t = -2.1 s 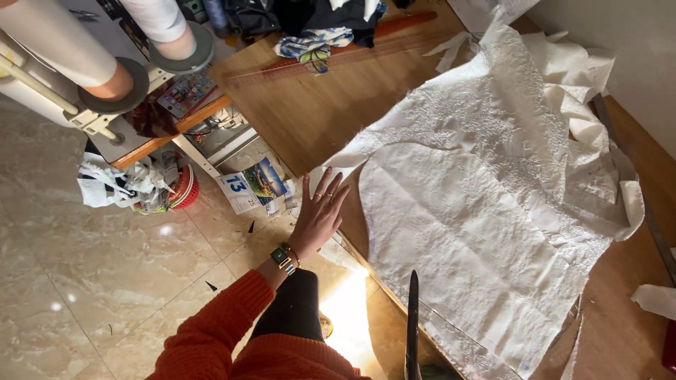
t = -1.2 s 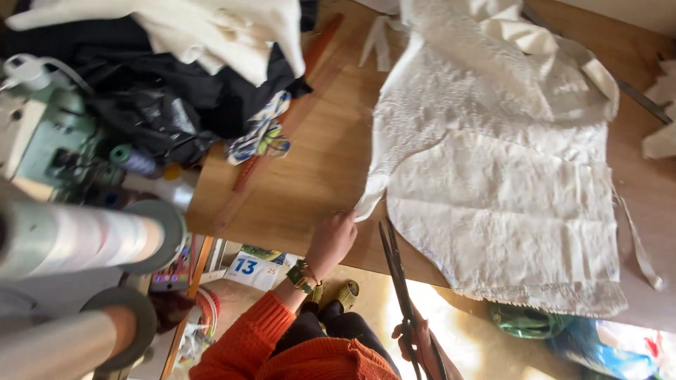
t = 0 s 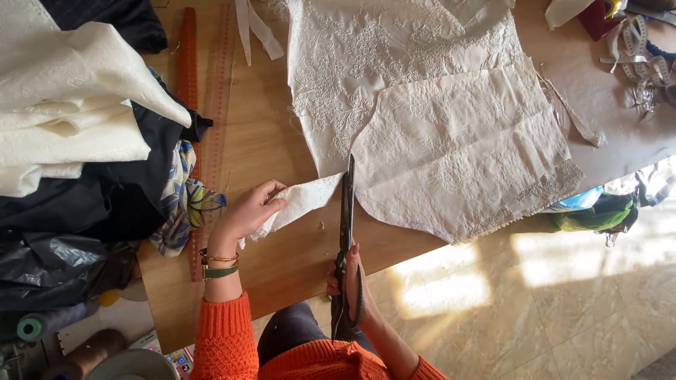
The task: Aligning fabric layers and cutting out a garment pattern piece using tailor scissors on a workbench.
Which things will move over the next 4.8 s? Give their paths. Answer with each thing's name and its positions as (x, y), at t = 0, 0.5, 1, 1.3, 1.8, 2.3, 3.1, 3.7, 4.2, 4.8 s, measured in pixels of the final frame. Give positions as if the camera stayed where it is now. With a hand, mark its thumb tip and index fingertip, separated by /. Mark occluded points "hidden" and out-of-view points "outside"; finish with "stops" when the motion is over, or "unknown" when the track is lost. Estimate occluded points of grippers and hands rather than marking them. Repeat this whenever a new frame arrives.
black tailor scissors: (345, 248) (341, 241) (334, 226) (333, 223) (325, 206) (322, 201) (323, 181) (326, 179) (332, 170) (346, 168)
large white embossed fabric: (380, 42) (379, 41) (375, 41) (375, 35) (373, 24) (367, 23) (366, 12) stops
left hand: (284, 201)/(285, 201) (278, 179)/(281, 180) (259, 158)/(261, 155) (260, 132)/(260, 117) (325, 164)/(325, 157) (325, 156)/(320, 152) (324, 146)/(318, 146) stops
right hand: (355, 246)/(338, 265) (346, 242)/(331, 245) (341, 227)/(333, 210) (337, 223)/(323, 223) (327, 207)/(314, 214) (325, 201)/(305, 215) (324, 180)/(303, 189) (326, 178)/(304, 187) (336, 169)/(313, 179) (350, 167)/(325, 177)

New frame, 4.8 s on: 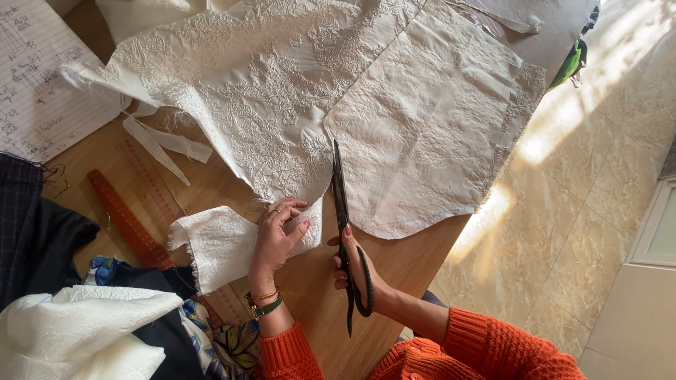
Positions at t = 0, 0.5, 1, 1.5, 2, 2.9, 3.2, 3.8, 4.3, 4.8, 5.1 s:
black tailor scissors: (344, 227) (351, 223) (365, 211) (371, 199) (370, 199) (432, 260) (513, 263) (555, 171) (584, 105) (592, 49) (549, 115)
large white embossed fabric: (259, 76) (257, 77) (259, 77) (259, 77) (258, 79) (249, 75) (249, 63) (281, 58) stops
frayed white fabric strip: (518, 114) (518, 114) (518, 114) (518, 114) (518, 114) (518, 114) (518, 114) (514, 109) (474, 47) (511, 180) (513, 213)
left hand: (309, 221)/(303, 225) (311, 222)/(306, 223) (311, 222)/(306, 224) (311, 223)/(305, 225) (310, 226)/(305, 228) (296, 212)/(295, 210) (291, 197)/(281, 184) (518, 139)/(531, 123) (525, 21)/(517, 29) (558, 176)/(531, 173) (572, 209)/(543, 224)
right hand: (349, 226)/(331, 246) (353, 219)/(340, 239) (364, 203)/(355, 227) (370, 189)/(365, 215) (367, 187)/(362, 213) (453, 285)/(431, 278) (529, 290)/(502, 279) unknown

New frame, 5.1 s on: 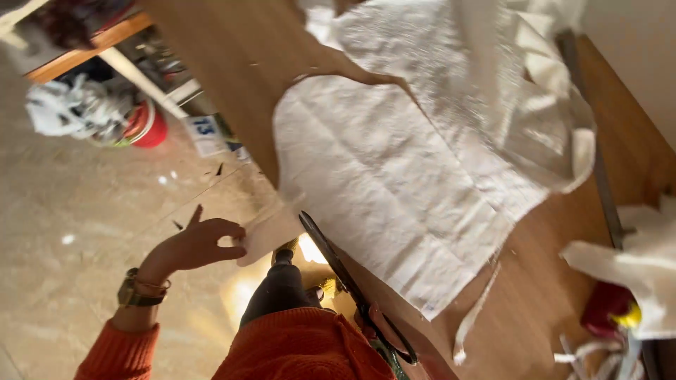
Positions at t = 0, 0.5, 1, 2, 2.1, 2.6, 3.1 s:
black tailor scissors: (357, 293) (332, 271) (321, 260) (502, 363) (512, 378) (532, 362) (537, 337)
frayed white fabric strip: (266, 232) (254, 252) (250, 251) (626, 283) (607, 264) (558, 252) (558, 252)
left hand: (251, 253)/(245, 238) (230, 283)/(231, 275) (217, 292)/(215, 297) (606, 340)/(636, 317) (552, 330)/(617, 305) (418, 208)/(416, 172) (428, 193)/(425, 156)
right hand: (403, 303)/(377, 311) (333, 274)/(334, 295) (328, 267)/(315, 252) (479, 368)/(499, 365) outside (506, 378)/(543, 378) (509, 343)/(544, 349)

